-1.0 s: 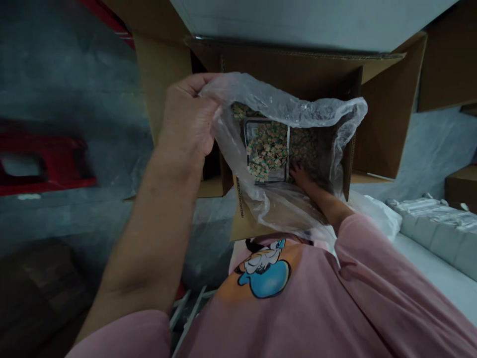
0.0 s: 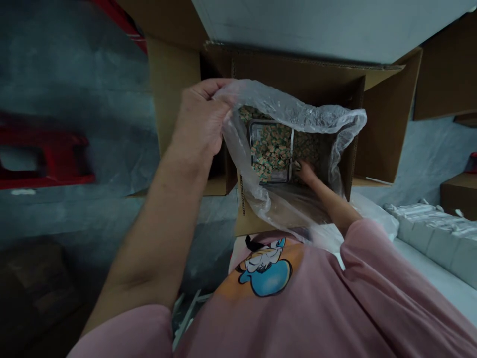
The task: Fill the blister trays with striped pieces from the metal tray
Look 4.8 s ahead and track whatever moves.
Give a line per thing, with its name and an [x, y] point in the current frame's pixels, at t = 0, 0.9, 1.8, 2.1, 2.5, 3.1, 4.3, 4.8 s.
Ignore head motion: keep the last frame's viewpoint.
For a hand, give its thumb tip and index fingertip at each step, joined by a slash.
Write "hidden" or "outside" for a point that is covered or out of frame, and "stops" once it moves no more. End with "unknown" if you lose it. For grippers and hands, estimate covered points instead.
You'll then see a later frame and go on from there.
left hand: [239, 103]/[239, 85] [247, 95]/[243, 89] [252, 97]/[251, 93] [253, 94]/[252, 91] [252, 96]/[251, 93] [256, 98]/[247, 94] [249, 98]/[249, 93] [248, 98]/[248, 93]

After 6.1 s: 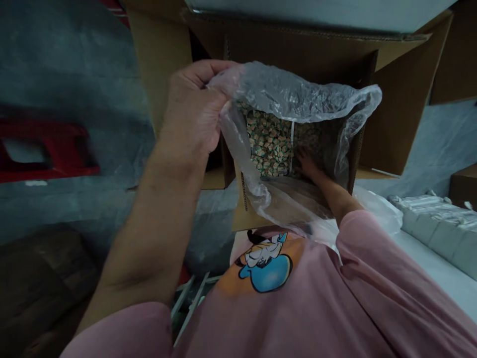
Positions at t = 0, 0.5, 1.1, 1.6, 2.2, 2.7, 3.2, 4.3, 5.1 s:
left hand: [241, 78]/[240, 71] [242, 76]/[241, 69] [243, 77]/[241, 68] [231, 81]/[230, 71] [240, 78]/[231, 73] [243, 78]/[232, 76] [247, 83]/[247, 77] [253, 72]/[243, 69] [237, 78]/[237, 70]
right hand: [293, 167]/[293, 158] [295, 174]/[297, 160] [302, 171]/[304, 162] [306, 173]/[303, 167] [263, 150]/[256, 147] [304, 170]/[303, 162] unknown

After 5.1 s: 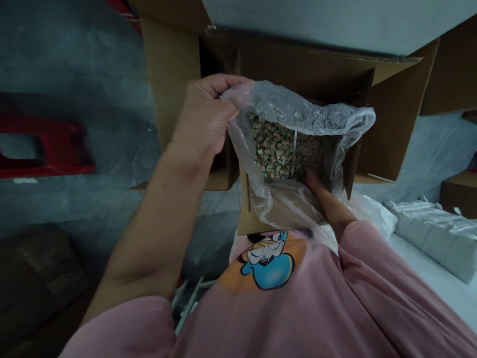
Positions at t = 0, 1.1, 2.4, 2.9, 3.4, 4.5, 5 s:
left hand: [253, 92]/[254, 86] [261, 94]/[256, 89] [264, 95]/[258, 92] [264, 96]/[259, 92] [260, 98]/[257, 94] [261, 95]/[258, 90] [261, 85]/[254, 83]

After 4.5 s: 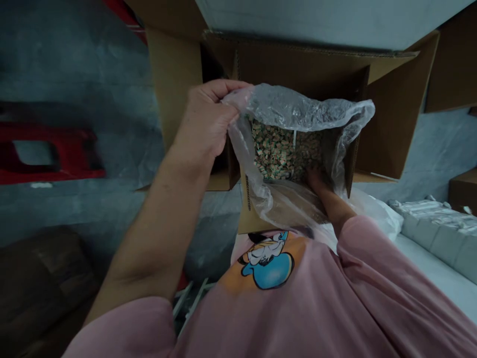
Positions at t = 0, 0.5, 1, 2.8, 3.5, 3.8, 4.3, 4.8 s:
metal tray of striped pieces: [274, 150] [274, 150] [274, 150] hidden [332, 197] [404, 322] outside outside
clear plastic liner bag: [299, 112] [298, 110] [297, 112] [292, 114] [303, 101] [314, 97] stops
left hand: [255, 94]/[252, 90] [255, 85]/[248, 83] [249, 89]/[246, 83] [241, 88]/[236, 83] [256, 82]/[244, 66] [298, 159]/[304, 147] [373, 179]/[372, 152] outside

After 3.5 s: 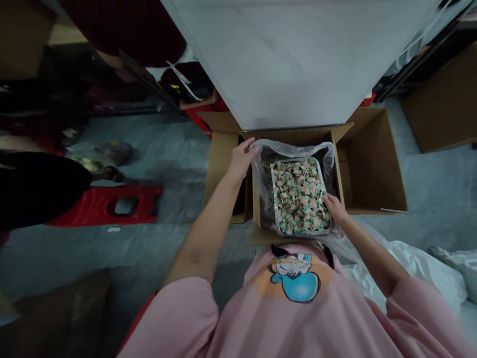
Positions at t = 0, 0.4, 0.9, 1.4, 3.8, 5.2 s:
metal tray of striped pieces: [300, 196] [314, 216] [338, 236] [474, 277] hidden outside
left hand: [261, 145]/[256, 140] [283, 180]/[288, 174] [335, 188]/[335, 173] outside outside outside
right hand: [321, 196]/[318, 199] [336, 220]/[330, 219] [364, 240]/[352, 239] outside/[475, 282] unknown

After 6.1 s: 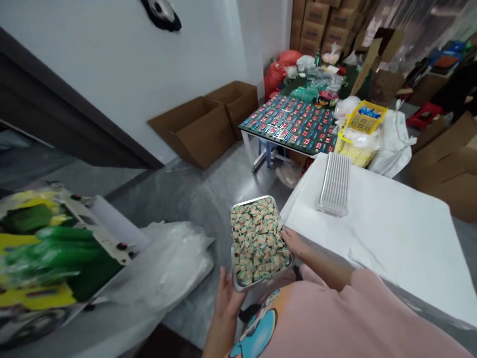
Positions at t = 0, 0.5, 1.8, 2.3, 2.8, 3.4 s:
metal tray of striped pieces: [259, 241] [219, 198] [223, 117] [238, 103] [256, 95] [274, 92]
left hand: [224, 269]/[236, 255] [189, 208]/[200, 204] unknown

